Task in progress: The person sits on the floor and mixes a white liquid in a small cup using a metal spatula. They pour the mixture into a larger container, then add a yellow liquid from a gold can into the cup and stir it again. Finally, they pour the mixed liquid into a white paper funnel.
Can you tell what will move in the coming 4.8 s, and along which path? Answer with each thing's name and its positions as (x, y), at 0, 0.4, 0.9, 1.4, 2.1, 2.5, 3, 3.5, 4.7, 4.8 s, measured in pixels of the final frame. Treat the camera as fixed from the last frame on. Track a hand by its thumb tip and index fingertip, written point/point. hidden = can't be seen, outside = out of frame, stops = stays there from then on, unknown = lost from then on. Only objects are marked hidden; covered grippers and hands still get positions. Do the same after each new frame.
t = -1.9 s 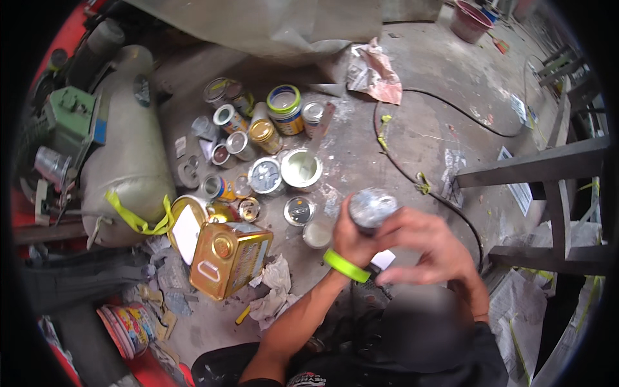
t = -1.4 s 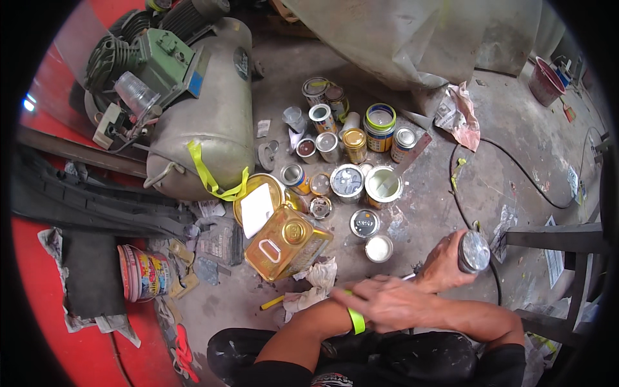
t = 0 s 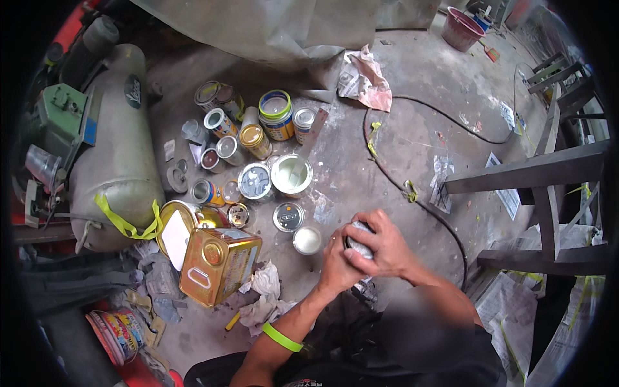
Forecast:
spray gun with metal cup: (357, 247) (326, 257) (306, 246) (317, 246) (322, 244) (328, 256) (339, 239) hidden hidden hidden
round metal spray cup lid: (361, 239) (387, 225) (379, 237) stops
white paper funnel: (373, 263) (373, 263) (354, 267) (375, 241) (306, 257) (314, 268) (328, 291) (338, 292) (312, 287) (308, 284)
left hand: (374, 258)/(353, 226) (348, 270)/(309, 229) (332, 266)/(295, 217) (342, 262)/(306, 220) (351, 262)/(292, 211) (357, 268)/(293, 223) (360, 268)/(305, 228) (355, 271)/(333, 241) (340, 282)/(314, 270) (333, 286)/(306, 274)
right hand: (351, 249)/(350, 227) (396, 207)/(391, 216) (355, 280)/(345, 263) (375, 247)/(379, 238) (360, 269)/(355, 259) (363, 277)/(367, 264) (363, 256)/(375, 250) (351, 280)/(351, 243) (331, 272)/(320, 262) (339, 254)/(327, 239)

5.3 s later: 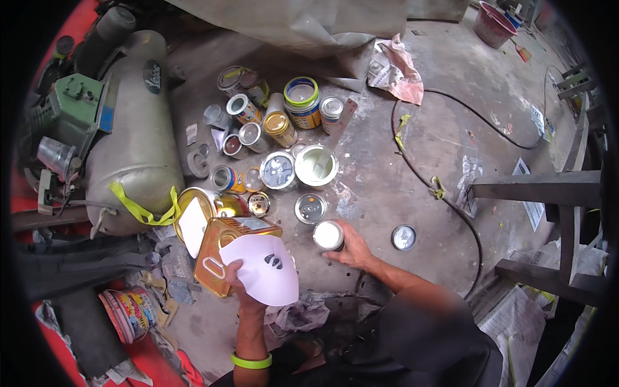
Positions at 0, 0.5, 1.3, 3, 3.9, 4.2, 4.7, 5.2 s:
white paper funnel: (263, 268) (280, 263) (342, 245) stops
small plastic mixing cup: (328, 235) (334, 233) (397, 236) (383, 244) (382, 247) (382, 251) (376, 248) (368, 246)
left hand: (293, 276)/(245, 260) (301, 268)/(262, 255) (350, 257)/(317, 227) (356, 263)/(317, 228) stops
right hand: (324, 255)/(332, 221) (324, 247)/(334, 218) (382, 270)/(383, 209) (390, 271)/(376, 214) (399, 266)/(371, 217) (404, 267)/(368, 221) (405, 262)/(363, 215) (403, 257)/(353, 215)

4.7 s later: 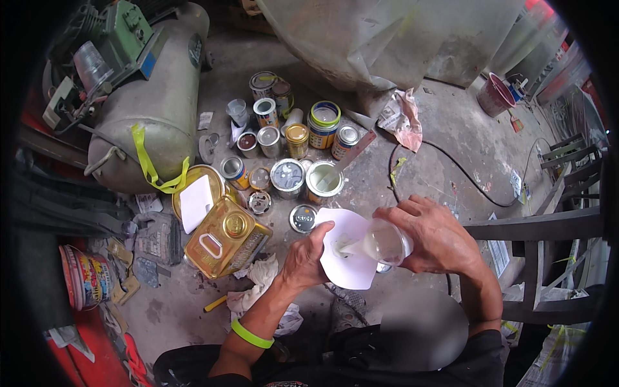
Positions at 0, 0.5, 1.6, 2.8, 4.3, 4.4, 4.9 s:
white paper funnel: (346, 249) (346, 248) (338, 247) (289, 273) (290, 253) (304, 256) (336, 165)
small plastic mixing cup: (385, 243) (381, 238) (369, 228) (284, 214) (280, 228) stops
left hand: (351, 266)/(331, 222) (351, 265)/(329, 221) (345, 267)/(320, 221) (300, 282)/(265, 258) (309, 277)/(256, 237) (309, 279)/(249, 240) (313, 268)/(252, 230)
right hand: (403, 261)/(379, 214) (402, 256)/(373, 212) (376, 247)/(365, 200) (286, 222)/(287, 200) (324, 262)/(315, 255) (328, 256)/(321, 248) (348, 189)/(349, 186)

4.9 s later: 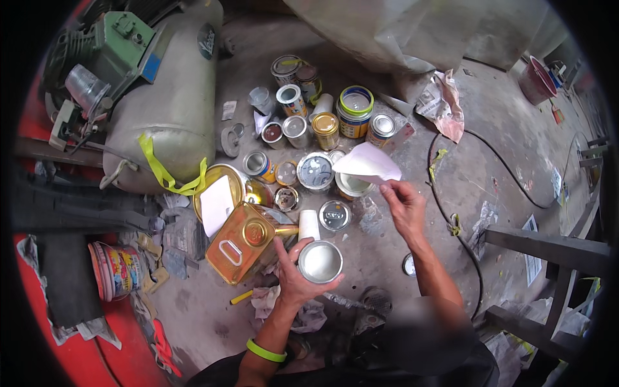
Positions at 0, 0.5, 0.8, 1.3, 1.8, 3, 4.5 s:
spray gun with metal cup: (320, 262) (328, 259) (335, 253) (359, 252) (367, 262) (377, 249) (383, 272)
round metal spray cup lid: (410, 265) (410, 265) (414, 263) (404, 248) (369, 267) (382, 244) (387, 267)
white paper funnel: (368, 164) (354, 189) stops
left hand: (338, 274)/(273, 237) (347, 273)/(294, 226) (352, 267)/(312, 221) (373, 271)/(337, 217) (372, 269)/(354, 224) (395, 268)/(363, 214) (399, 273)/(385, 240)
right hand: (381, 189)/(383, 185) (395, 225)/(407, 205) (403, 271)/(421, 250) (385, 265)/(414, 229) (359, 283)/(373, 242) (355, 299)/(356, 275) (381, 263)/(387, 234)

